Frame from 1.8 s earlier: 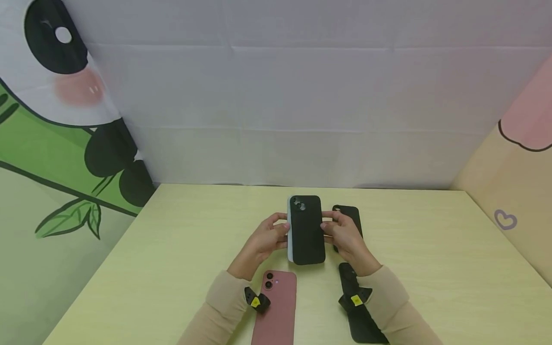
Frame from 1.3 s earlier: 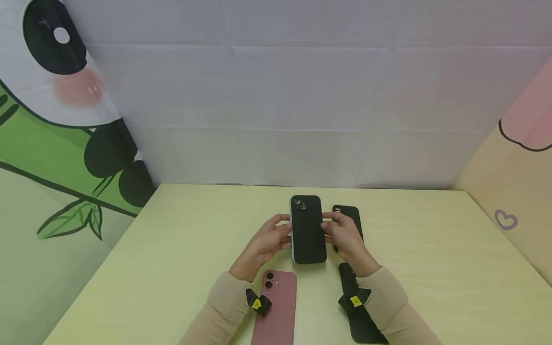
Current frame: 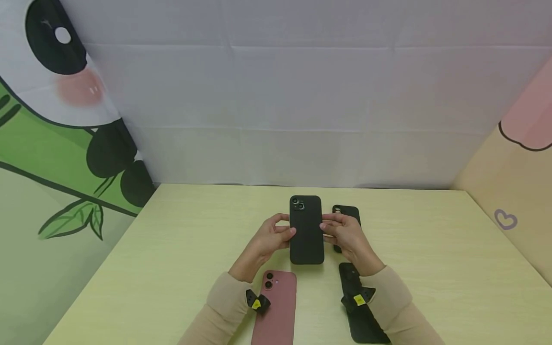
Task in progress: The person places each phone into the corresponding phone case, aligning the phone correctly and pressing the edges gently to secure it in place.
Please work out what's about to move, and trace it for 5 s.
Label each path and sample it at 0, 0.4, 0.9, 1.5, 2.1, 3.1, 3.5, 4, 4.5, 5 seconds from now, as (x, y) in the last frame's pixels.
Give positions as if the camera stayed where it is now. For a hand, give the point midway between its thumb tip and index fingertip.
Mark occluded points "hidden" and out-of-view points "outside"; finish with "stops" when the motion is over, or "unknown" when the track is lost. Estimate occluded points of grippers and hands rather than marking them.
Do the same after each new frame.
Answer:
black phone case with diagonal camera holes: (306, 230) (308, 227) (311, 230) (315, 229) (321, 215) (318, 210) (319, 209) (321, 202) (318, 202) (315, 202)
left hand: (287, 224) (290, 220) (293, 223) (296, 221) (293, 226) (290, 215) (291, 211) (295, 219) (291, 215) (284, 209)
right hand: (313, 220) (314, 211) (316, 213) (321, 211) (330, 204) (330, 190) (332, 192) (338, 189) (334, 188) (332, 186)

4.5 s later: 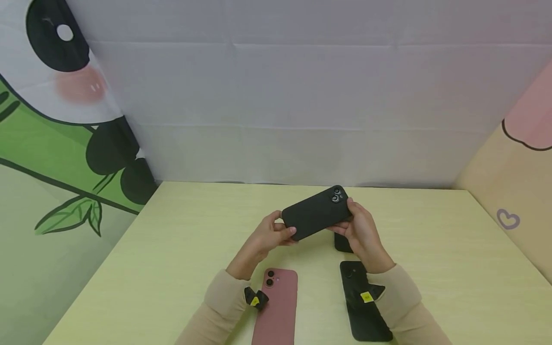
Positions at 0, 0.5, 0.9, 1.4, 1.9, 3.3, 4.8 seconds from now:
black phone case with diagonal camera holes: (317, 213) (313, 213) (312, 224) (311, 228) (314, 230) (313, 233) (300, 227)
left hand: (287, 224) (280, 218) (277, 219) (276, 223) (279, 227) (275, 217) (263, 212)
right hand: (334, 199) (332, 197) (327, 201) (328, 207) (331, 209) (326, 210) (313, 225)

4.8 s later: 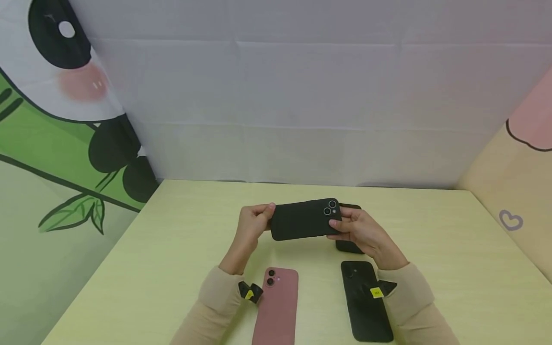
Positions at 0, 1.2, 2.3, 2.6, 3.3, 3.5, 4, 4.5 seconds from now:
black phone case with diagonal camera holes: (305, 219) (309, 213) (304, 237) (308, 242) (321, 214) (321, 217) (319, 223) (316, 224)
left hand: (269, 206) (273, 200) (275, 207) (282, 211) (302, 235) (302, 238) (296, 239) (288, 231)
right hand: (318, 217) (325, 206) (309, 227) (310, 230) (327, 207) (327, 208) (330, 204) (332, 208)

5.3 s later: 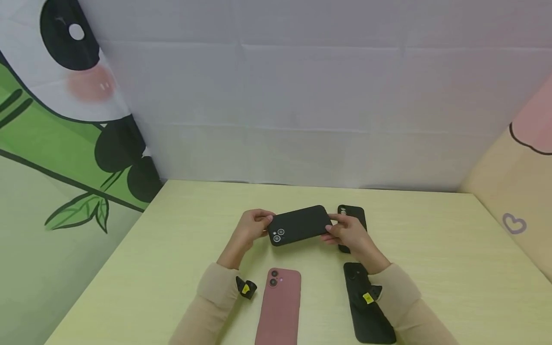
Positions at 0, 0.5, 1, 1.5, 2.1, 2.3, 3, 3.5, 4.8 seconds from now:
black phone case with diagonal camera holes: (299, 225) (294, 228) (292, 230) (292, 232) (291, 234) stops
left hand: (266, 216) (268, 221) (269, 229) (268, 230) (264, 232) (265, 234) (263, 236) (268, 234) (337, 279)
right hand: (320, 220) (314, 229) (313, 234) (312, 236) (310, 242) (310, 244) (308, 246) (319, 233) (344, 218)

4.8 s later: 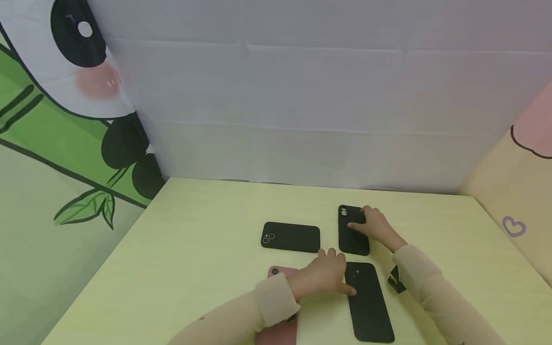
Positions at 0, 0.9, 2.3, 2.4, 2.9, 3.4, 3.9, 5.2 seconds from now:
black phone: (368, 301) (373, 292) (353, 302) (352, 302) (352, 300) (349, 289) stops
left hand: (339, 277) (349, 276) (348, 293) (350, 294) (350, 294) (344, 286) (346, 284) (336, 269)
right hand: (346, 218) (342, 216) (345, 222) (346, 222) (346, 222) (348, 218) (351, 215) (360, 210)

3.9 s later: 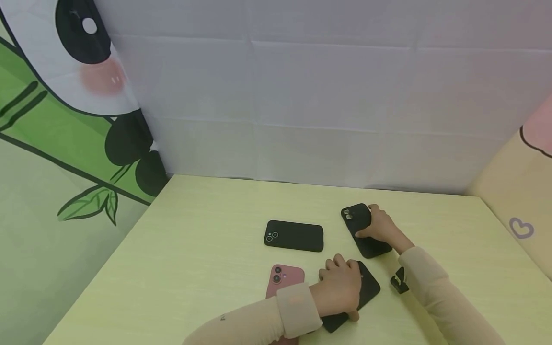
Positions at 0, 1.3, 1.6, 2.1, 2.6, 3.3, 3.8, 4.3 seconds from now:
black phone: (349, 296) (347, 297) (346, 293) (334, 277) (322, 247) (319, 229) stops
black phone case with vertical camera holes: (366, 231) (366, 230) (367, 226) (369, 216) (360, 218) (345, 225) (340, 226) (336, 229)
left hand: (347, 291) (336, 276) (331, 269) (318, 257) (303, 230) (299, 216) stops
right hand: (355, 219) (365, 215) (366, 212) (373, 206) (364, 206) (349, 212) (343, 215) (339, 217)

